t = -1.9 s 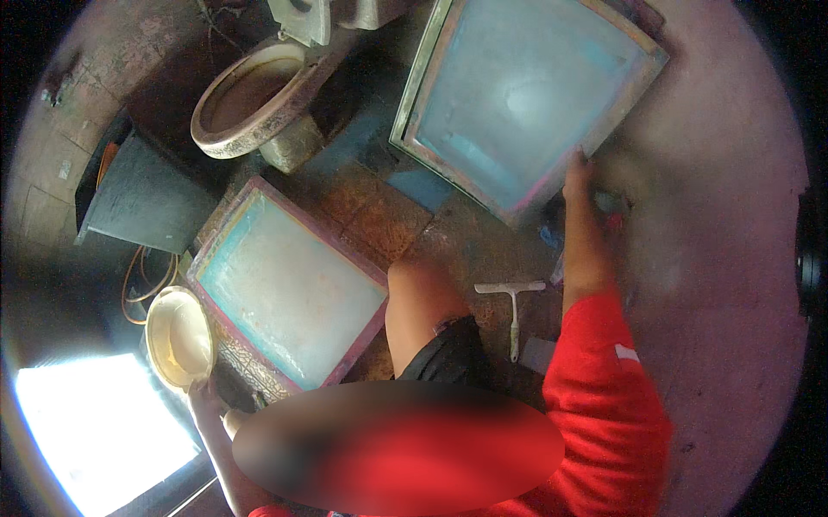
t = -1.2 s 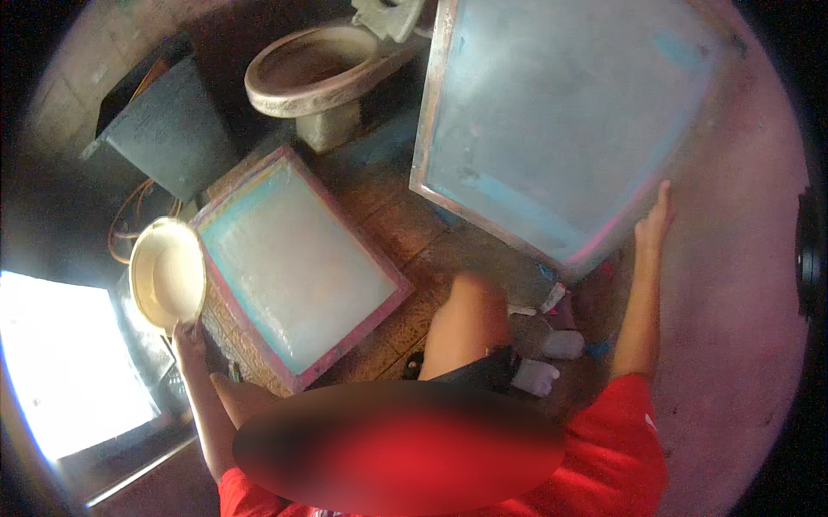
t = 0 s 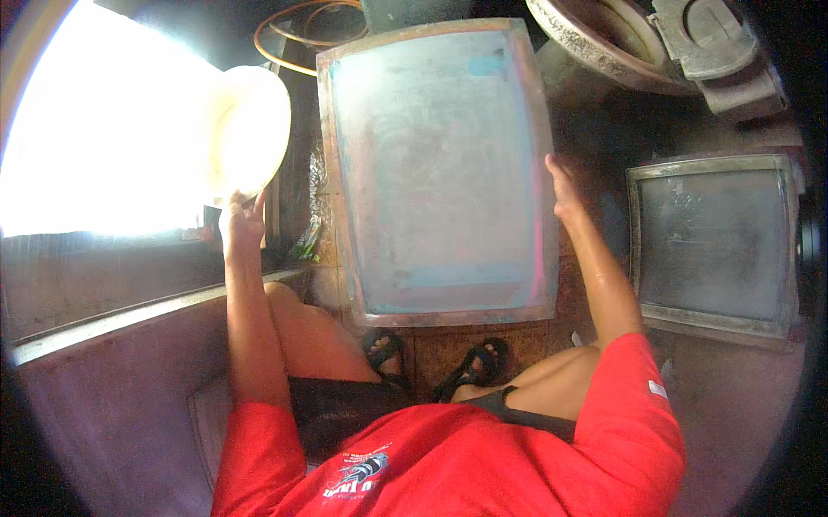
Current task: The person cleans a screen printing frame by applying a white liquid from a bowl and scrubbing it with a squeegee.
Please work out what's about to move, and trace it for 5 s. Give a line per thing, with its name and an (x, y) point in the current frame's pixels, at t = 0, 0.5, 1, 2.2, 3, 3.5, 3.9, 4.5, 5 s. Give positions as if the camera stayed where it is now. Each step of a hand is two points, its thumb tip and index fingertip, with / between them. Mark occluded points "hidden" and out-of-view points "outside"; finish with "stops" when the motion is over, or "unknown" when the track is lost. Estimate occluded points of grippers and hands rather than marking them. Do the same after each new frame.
cream plastic bowl: (246, 134) (252, 136) (260, 144) (293, 140) (389, 191) (403, 199) (414, 201) (364, 162) (441, 178)
screen printing frame with blue mesh and pink streak: (437, 174) (441, 180) (445, 185) (462, 192) stops
white squeegee with green grip: (592, 373) (592, 373) (592, 373) (592, 373) (592, 373) (592, 373) (592, 373) (592, 373) (618, 381)
left hand: (242, 191)/(243, 186) (250, 204)/(247, 194) (257, 206)/(248, 199) (279, 203)/(270, 192) (349, 222)/(344, 214) (356, 226)/(350, 218) (361, 223)/(356, 213) (333, 218)/(336, 210) (390, 201)/(386, 189)
right hand: (547, 156)/(546, 157) (530, 156)/(533, 159) (539, 145)/(550, 152) (566, 166)/(578, 158) (581, 397)/(586, 392) (572, 402)/(577, 398) (571, 399)/(576, 394) (563, 393)/(569, 389) (566, 402)/(572, 399)

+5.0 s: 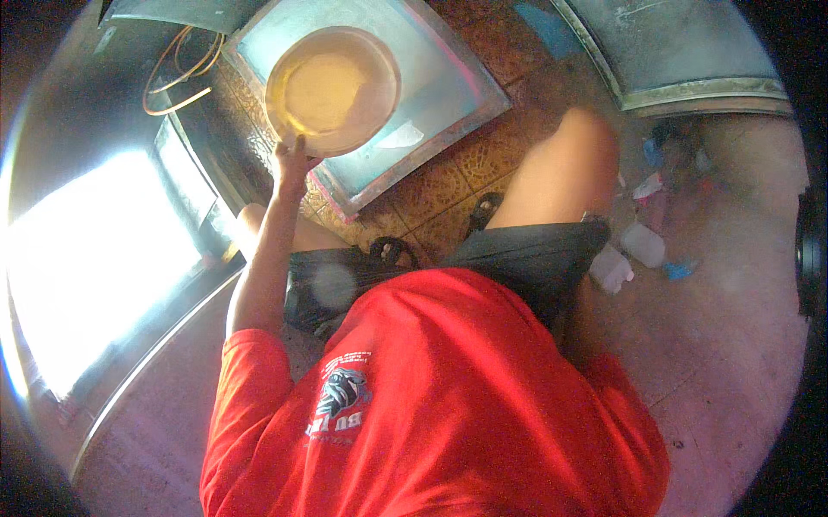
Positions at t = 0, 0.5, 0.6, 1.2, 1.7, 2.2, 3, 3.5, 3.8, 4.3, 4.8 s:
cream plastic bowl: (333, 92) (374, 71) (376, 70) (339, 66) (293, 72) (271, 78) (260, 84) (254, 89) (250, 91) (259, 85) (241, 98)
white squeegee with green grip: (622, 180) (651, 177) (657, 169) (571, 94) (453, 140) (381, 109) (465, 91) (458, 125) (468, 118) (515, 96) (502, 65)
left hand: (303, 135)/(299, 129) (342, 111)/(337, 102) (342, 110)/(335, 100) (310, 106)/(308, 100) (279, 115)/(274, 109) (264, 120)/(259, 113) (258, 127)/(251, 120) (252, 131)/(245, 125) (250, 135)/(245, 128) (257, 130)/(250, 122) (239, 141)/(236, 132)
right hand: (588, 226)/(594, 221) (618, 231)/(624, 226) (629, 226)/(637, 223) (621, 171)/(632, 156) (480, 191)/(490, 177) (420, 145)/(429, 128) (491, 143)/(499, 133) (490, 170)/(501, 157) (496, 162)/(507, 150) (533, 139)/(544, 131) (530, 134)/(543, 125)

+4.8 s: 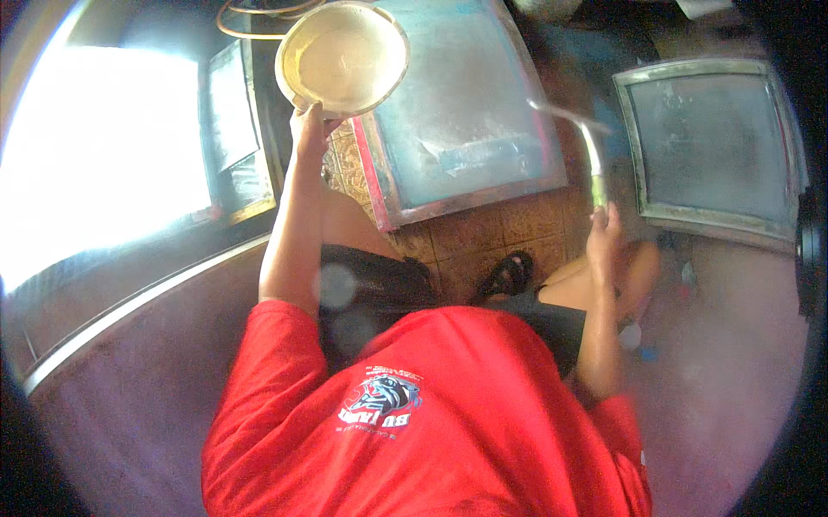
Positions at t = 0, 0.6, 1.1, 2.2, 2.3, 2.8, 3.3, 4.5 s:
cream plastic bowl: (342, 59) (381, 7) outside outside outside outside (355, 9) outside
white squeegee with green grip: (589, 142) (558, 137) (569, 182) (565, 167) (567, 167) (561, 159) (517, 138) (554, 141)
left hand: (320, 102)/(317, 91) (363, 38)/(359, 34) (404, 6)/(395, 5) outside outside (329, 11)/(329, 7) (335, 41)/(338, 37) (443, 10)/(429, 1)
right hand: (598, 208)/(605, 203) (573, 199)/(579, 193) (574, 247)/(582, 243) (577, 236)/(583, 231) (578, 235)/(584, 231) (574, 219)/(579, 213) (554, 189)/(560, 176) (578, 204)/(584, 195)

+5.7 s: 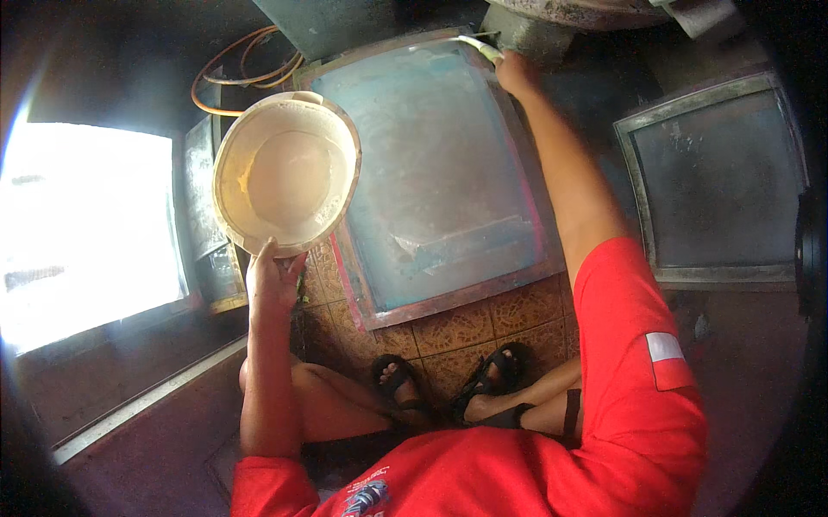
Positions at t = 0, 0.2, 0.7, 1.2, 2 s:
cream plastic bowl: (286, 173) (286, 167) (315, 138) (331, 127) (267, 189)
white squeegee with green grip: (471, 43) (473, 66) (528, 152) (566, 236) (653, 285)
left hand: (275, 241)/(275, 231) (273, 233)/(272, 221) (301, 196)/(300, 181) (318, 175)/(315, 158) (259, 262)/(259, 246)
right hand: (498, 60)/(505, 59) (492, 90)/(498, 91) (545, 199)/(553, 192) (591, 285)/(597, 273) (644, 404)/(653, 382)

